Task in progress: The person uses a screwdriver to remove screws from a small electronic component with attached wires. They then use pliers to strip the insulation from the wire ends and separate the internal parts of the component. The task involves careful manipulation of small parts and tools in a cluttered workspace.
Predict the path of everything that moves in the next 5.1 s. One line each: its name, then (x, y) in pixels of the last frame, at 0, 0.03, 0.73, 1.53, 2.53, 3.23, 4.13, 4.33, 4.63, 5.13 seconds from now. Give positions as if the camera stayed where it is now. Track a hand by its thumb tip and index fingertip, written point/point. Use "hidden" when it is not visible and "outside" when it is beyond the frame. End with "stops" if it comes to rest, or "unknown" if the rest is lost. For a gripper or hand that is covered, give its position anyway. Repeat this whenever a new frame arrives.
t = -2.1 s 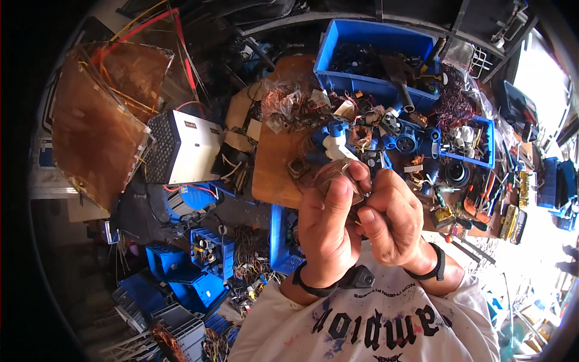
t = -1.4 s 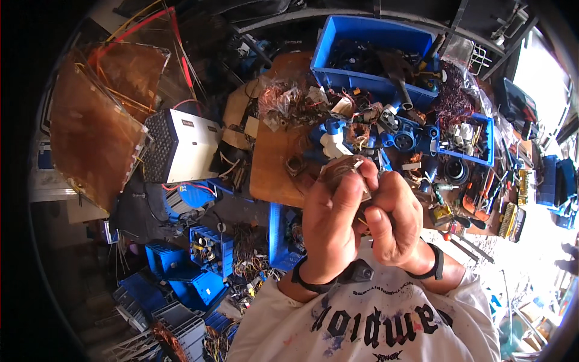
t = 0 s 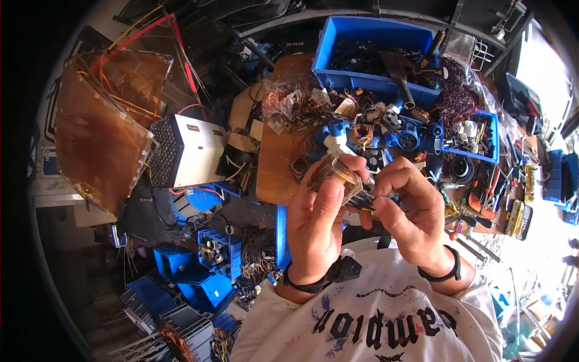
clear-cased relay wired to a grey metal plate: (342, 178) (342, 178) (341, 174) (348, 171) (350, 174) (358, 183) (347, 176) (344, 182) (344, 185) (357, 189)
left hand: (324, 183)/(352, 157) (325, 182)/(352, 156) (319, 172)/(352, 151) (337, 174)/(354, 147) (340, 177)/(358, 150) (360, 191)/(365, 162) (324, 176)/(351, 156) (307, 184)/(350, 164) (307, 187)/(353, 170) (339, 188)/(363, 171)
right hand: (380, 203)/(381, 197) (380, 202)/(381, 197) (378, 198)/(378, 196) (378, 188)/(380, 182) (378, 198)/(381, 183) (383, 199)/(389, 191) (363, 204)/(371, 196) (358, 212)/(365, 206) (358, 215)/(363, 211) (368, 219)/(373, 217)

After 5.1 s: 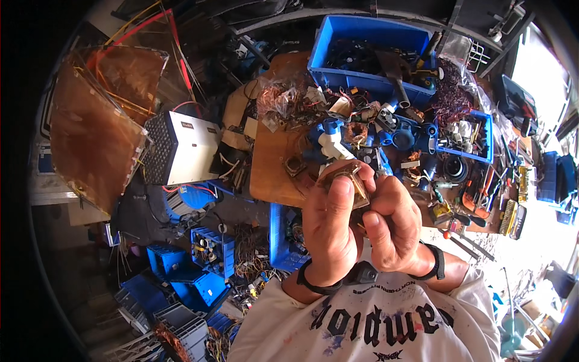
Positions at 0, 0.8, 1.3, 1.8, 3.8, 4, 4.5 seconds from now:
clear-cased relay wired to a grey metal plate: (353, 184) (357, 182) (344, 183) (334, 175) (331, 159) (329, 155) (324, 145)
left hand: (335, 182)/(360, 166) (349, 201)/(355, 152) (327, 198)/(342, 161) (317, 177)/(325, 162) (322, 162)/(315, 145) (311, 153)/(306, 141) (270, 143)/(291, 134)
right hand: (364, 214)/(369, 212) (382, 195)/(381, 201) (374, 208)/(370, 203) (362, 197)/(372, 178) (370, 167)/(374, 159) (375, 151)/(374, 133) (356, 178)/(362, 148)

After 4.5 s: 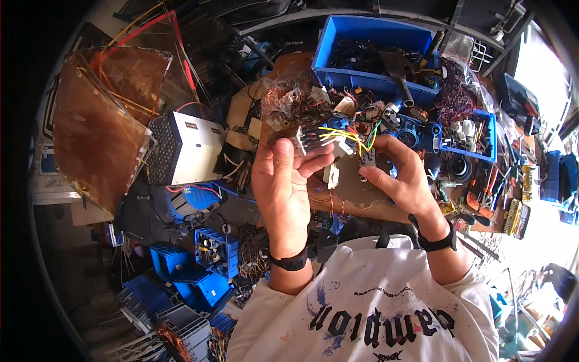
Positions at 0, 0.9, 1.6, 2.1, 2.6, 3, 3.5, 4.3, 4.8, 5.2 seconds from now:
clear-cased relay wired to a grey metal plate: (330, 142) (319, 154) (337, 153) (342, 160) (345, 166) (354, 172) (361, 180) (370, 185) (367, 186) (362, 184)
left hand: (277, 140)/(297, 131) (258, 158)/(275, 143) (311, 178)/(317, 153) (309, 161)/(351, 163) (309, 162)/(348, 159) (317, 168)/(349, 167) (332, 173)/(358, 177) (350, 194)/(355, 178) (354, 200)/(350, 177) (343, 195)/(341, 174)
right hand: (361, 176)/(367, 146) (377, 170)/(384, 142) (378, 160)/(384, 129) (385, 151)/(389, 125) (399, 158)/(401, 145) (374, 181)/(370, 164) (391, 168)/(360, 154) (403, 160)/(361, 151) (398, 160)/(362, 149) (391, 168)/(361, 164)

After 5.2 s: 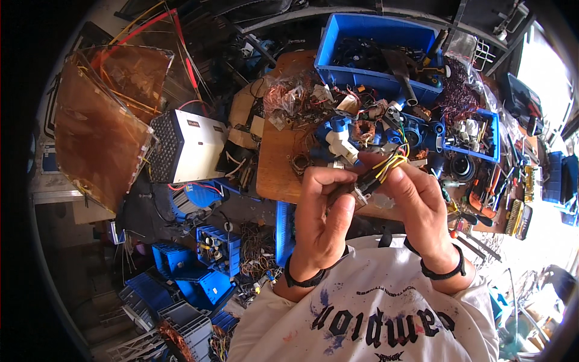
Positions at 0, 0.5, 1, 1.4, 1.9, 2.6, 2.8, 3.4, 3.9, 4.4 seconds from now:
clear-cased relay wired to a grey metal plate: (366, 185) (363, 179) (362, 188) (361, 194) (361, 196) (365, 194) (363, 196) (366, 198) (368, 200) (357, 170)
left hand: (347, 196)/(345, 174) (329, 184)/(338, 170) (331, 183)/(346, 175) (336, 186)/(349, 183) (349, 187)/(353, 185) (347, 180)/(357, 187) (343, 180)/(357, 190) (345, 180)/(355, 187) (348, 178)/(355, 187) (340, 146)/(352, 143)
right hand: (396, 169)/(365, 164) (403, 178)/(403, 163) (379, 191)/(377, 174) (380, 189)/(378, 181) (379, 188)/(378, 184) (384, 194)/(389, 183) (383, 201)/(388, 190) (388, 203)/(390, 188) (389, 208)/(391, 195) (377, 175)/(386, 168)

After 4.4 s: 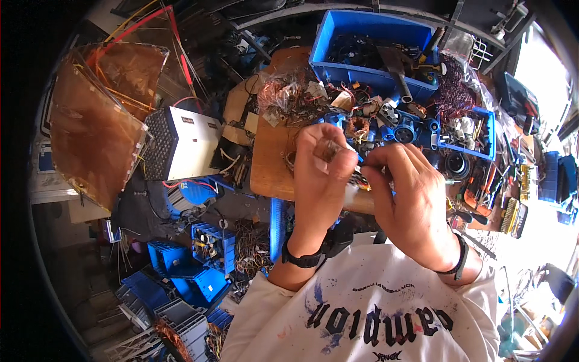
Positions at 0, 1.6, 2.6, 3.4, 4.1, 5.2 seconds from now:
clear-cased relay wired to a grey metal plate: (348, 166) (317, 162) (310, 164) (310, 164) (312, 159) (347, 172)
left hand: (331, 142)/(344, 139) (280, 137)/(319, 148) (274, 155)/(315, 149) (285, 169)/(324, 154) (283, 159)/(312, 144) (343, 168)/(338, 163)
right hand: (369, 171)/(378, 164) (325, 180)/(333, 172) (333, 198)/(345, 177) (340, 192)/(332, 182) (338, 182)/(339, 167) (413, 195)/(417, 187)

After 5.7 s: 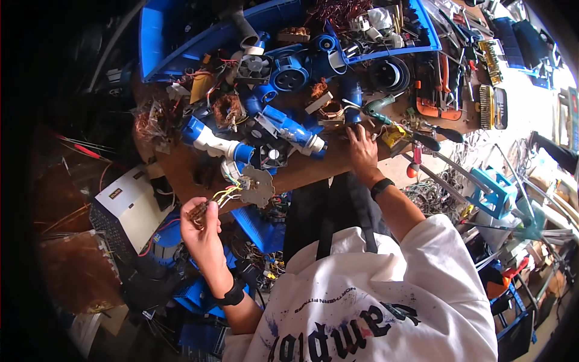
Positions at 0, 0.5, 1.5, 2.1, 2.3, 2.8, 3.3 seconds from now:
clear-cased relay wired to a grey metal plate: (224, 195) (224, 181) (227, 157) (234, 161) (238, 159) (235, 169) (180, 243)
long-nose pliers with red and grey handles: (345, 131) (342, 138) (357, 141) (353, 148) (359, 148) (362, 161) (280, 271)
left hand: (211, 202)/(206, 200) (208, 189)/(203, 187) (197, 174)/(199, 169) (203, 175)/(204, 170) (210, 174)/(211, 167) (188, 195)/(212, 172) (133, 274)/(153, 233)
right hand: (354, 143)/(350, 127) (342, 153)/(342, 136) (362, 152)/(353, 150) (348, 157)/(348, 153) (353, 159)/(352, 150) (360, 193)/(352, 155) (329, 278)/(282, 241)

